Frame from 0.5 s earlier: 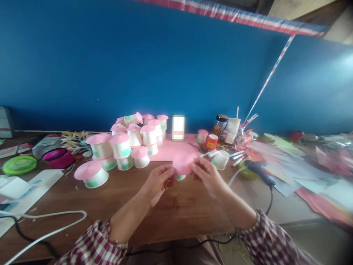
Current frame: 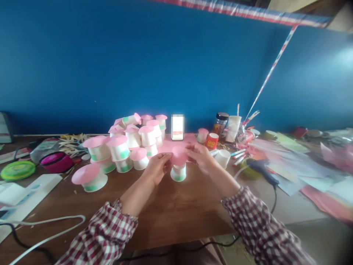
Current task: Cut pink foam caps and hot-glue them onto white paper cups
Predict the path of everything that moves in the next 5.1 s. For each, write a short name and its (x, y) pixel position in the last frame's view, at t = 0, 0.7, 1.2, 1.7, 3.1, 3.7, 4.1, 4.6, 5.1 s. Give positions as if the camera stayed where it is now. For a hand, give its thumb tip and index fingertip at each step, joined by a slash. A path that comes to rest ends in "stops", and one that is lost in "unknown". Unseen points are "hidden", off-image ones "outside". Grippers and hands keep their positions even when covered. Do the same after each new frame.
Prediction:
pink foam cap: (179, 155) (179, 164) (180, 165) (179, 167) (179, 166) (179, 165) (177, 165) (146, 168) (164, 161)
white paper cup with green print: (178, 173) (178, 173) (178, 173) (178, 173) (178, 173) (178, 173) (177, 176) (147, 180) (164, 171)
left hand: (174, 153)/(172, 156) (175, 159)/(171, 158) (176, 160)/(172, 160) (175, 162)/(171, 161) (176, 162)/(172, 161) (171, 168)/(167, 158) (181, 179)/(168, 160) (149, 183)/(138, 167) (166, 177)/(156, 157)
right hand: (184, 149)/(186, 148) (184, 156)/(186, 153) (184, 157)/(187, 155) (183, 159)/(187, 155) (184, 166)/(186, 158) (186, 170)/(185, 154) (181, 180)/(180, 158) (180, 177)/(180, 158) (169, 181)/(170, 163)

